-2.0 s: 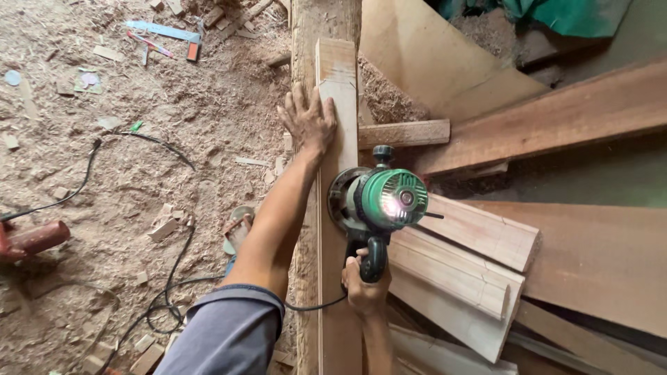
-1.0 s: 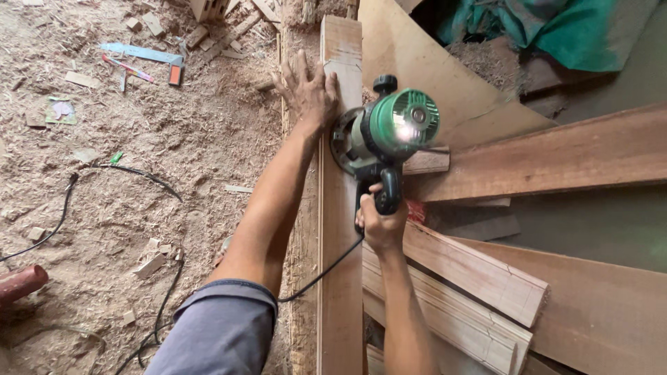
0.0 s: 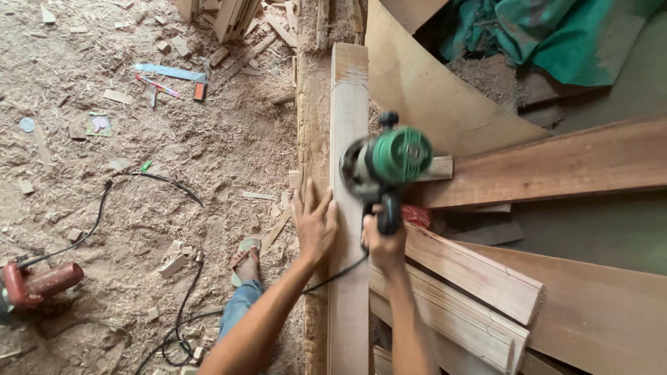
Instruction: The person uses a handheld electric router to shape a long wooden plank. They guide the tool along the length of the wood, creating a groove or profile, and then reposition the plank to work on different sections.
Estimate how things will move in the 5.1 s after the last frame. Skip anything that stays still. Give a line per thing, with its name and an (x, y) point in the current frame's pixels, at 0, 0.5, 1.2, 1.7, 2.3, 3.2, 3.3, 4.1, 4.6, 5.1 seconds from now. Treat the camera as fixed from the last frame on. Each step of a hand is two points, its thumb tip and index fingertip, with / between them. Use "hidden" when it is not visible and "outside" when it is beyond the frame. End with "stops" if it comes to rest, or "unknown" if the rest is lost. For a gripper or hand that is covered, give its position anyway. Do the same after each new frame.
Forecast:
green electric router: (386, 167) (384, 247) (375, 316) (375, 291) (382, 267) (385, 236) (386, 232) (384, 138) (383, 199) (385, 278)
left hand: (333, 204)/(331, 189) (333, 203)/(326, 185) (334, 215)/(325, 193) (335, 216)/(325, 193) (337, 217)/(329, 196) (337, 219)/(330, 197) (337, 218)/(330, 197) (336, 220)/(330, 199) (337, 226)/(327, 205) (349, 274)/(345, 260)
right hand: (365, 218)/(372, 208) (366, 305)/(373, 296) (358, 344)/(367, 335) (351, 334)/(361, 324) (360, 321)/(367, 312) (361, 289)/(369, 284) (361, 286)/(370, 279) (366, 190)/(373, 180) (364, 253)/(371, 241) (360, 335)/(371, 320)

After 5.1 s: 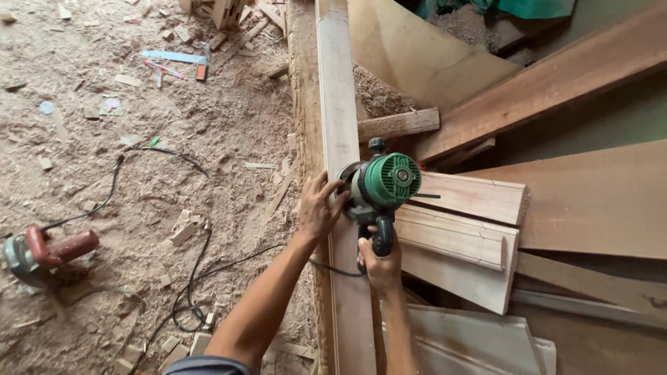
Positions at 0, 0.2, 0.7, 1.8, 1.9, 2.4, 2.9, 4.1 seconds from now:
green electric router: (380, 187) (381, 191) (383, 221) (398, 352) (397, 351) (397, 331) (393, 315) (388, 265)
left hand: (348, 193)/(343, 182) (347, 199)/(342, 188) (350, 228)/(346, 219) (361, 358)/(355, 342) (361, 354)/(355, 340) (359, 328)/(354, 313) (359, 314)/(354, 299) (355, 273)/(350, 257)
right hand: (362, 241)/(371, 229) (367, 240)/(373, 236) (372, 274)/(377, 265) outside outside outside (374, 371)/(380, 364) (372, 322)/(377, 312)

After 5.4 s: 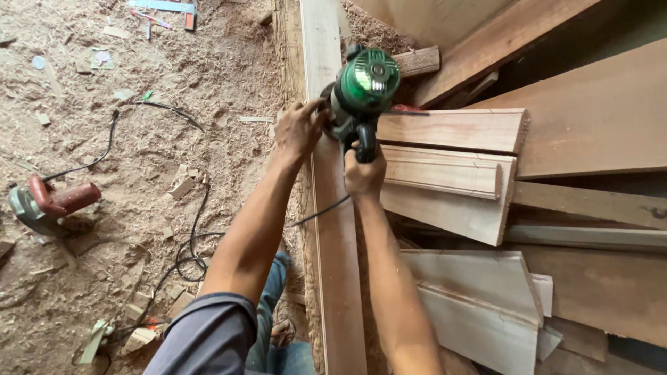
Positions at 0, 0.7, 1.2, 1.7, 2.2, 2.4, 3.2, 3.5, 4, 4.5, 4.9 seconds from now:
green electric router: (361, 94) (361, 159) (369, 251) (381, 288) (387, 371) (382, 359) (378, 334) (376, 321) (373, 306) (372, 294) (372, 276)
left hand: (330, 109)/(325, 101) (330, 171)/(324, 163) (337, 259)/(330, 245) (340, 293)/(339, 280) outside/(345, 367) (342, 369)/(341, 355) (336, 341)/(335, 328) (335, 329)/(334, 317) (336, 315)/(334, 302) (334, 305)/(332, 292) (334, 285)/(333, 272)
right hand: (353, 150)/(354, 144) (350, 217)/(357, 209) (357, 311)/(364, 299) (364, 346)/(372, 334) outside outside outside outside/(371, 369) (366, 362)/(370, 355) (365, 349)/(370, 340) (367, 333)/(371, 322)

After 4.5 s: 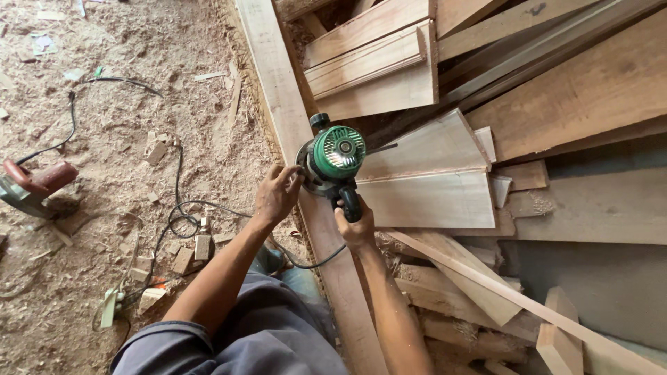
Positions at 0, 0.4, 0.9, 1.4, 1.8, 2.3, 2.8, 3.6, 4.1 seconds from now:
green electric router: (332, 161) (329, 146) (317, 104) (322, 98) (319, 98) (318, 97) (320, 120) (346, 202) (358, 228)
left hand: (301, 177)/(299, 169) (299, 164)/(296, 155) (298, 127)/(292, 118) (343, 120)/(308, 57) (337, 121)/(311, 59) (338, 126)/(292, 59) (267, 187)/(266, 180) (320, 213)/(313, 203) (331, 239)/(322, 227)
right hand: (338, 209)/(340, 203) (335, 194)/(337, 185) (324, 155)/(328, 137) (319, 157)/(323, 140) (316, 154)/(320, 141) (318, 151)/(325, 134) (323, 167)/(328, 161) (348, 252)/(351, 240) (356, 276)/(362, 269)

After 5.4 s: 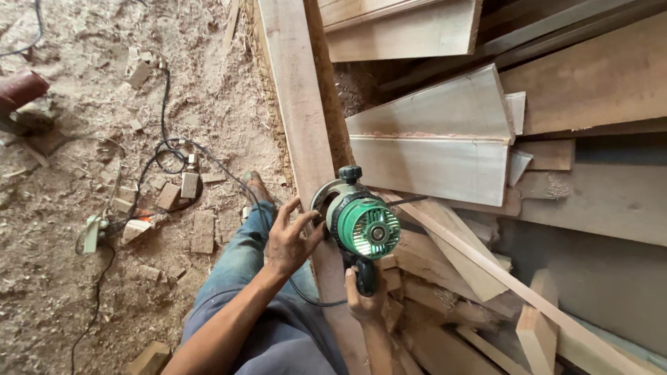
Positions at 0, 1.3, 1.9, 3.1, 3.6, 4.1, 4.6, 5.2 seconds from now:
green electric router: (360, 225) (340, 104) (348, 164) (374, 280) (369, 263) (367, 249) (362, 230) (349, 164)
left hand: (321, 227)/(314, 210) (308, 121)/(289, 130) (319, 169)/(313, 162) (338, 287)/(334, 274) (331, 272)/(330, 262) (320, 254)/(320, 240) (331, 325)/(323, 300) (313, 298)/(307, 277)
right hand: (349, 270)/(351, 268) (333, 168)/(339, 158) (343, 218)/(352, 208) (363, 327)/(368, 319) (359, 309)/(365, 302) (354, 298)/(360, 290) (352, 278)/(356, 271) (340, 214)/(347, 200)

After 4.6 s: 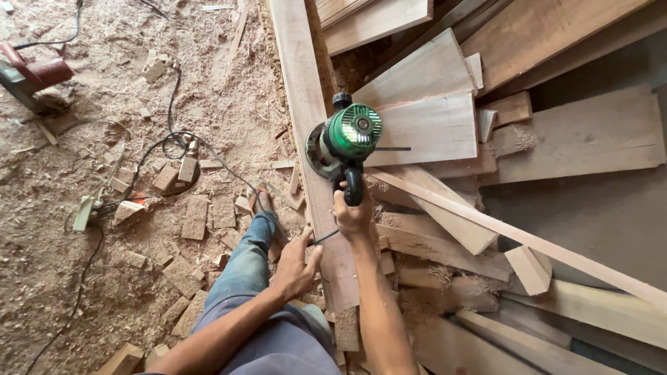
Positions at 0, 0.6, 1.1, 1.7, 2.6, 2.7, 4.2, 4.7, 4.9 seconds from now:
green electric router: (346, 141) (332, 69) (353, 172) (369, 237) (363, 229) (362, 227) (351, 183) (347, 157) (354, 204)
left hand: (319, 249)/(311, 227) (302, 219)/(296, 205) (305, 191)/(304, 182) (336, 244)/(331, 232) (332, 242)/(325, 232) (331, 242)/(325, 231) (325, 198)/(317, 186) (324, 175)/(318, 166) (332, 217)/(322, 207)
right hand: (339, 192)/(342, 184) (326, 120)/(332, 109) (348, 227)/(356, 212) (358, 289)/(365, 280) (361, 280)/(365, 273) (360, 279)/(364, 273) (349, 237)/(354, 223) (345, 211)/(350, 196) (355, 258)/(359, 245)

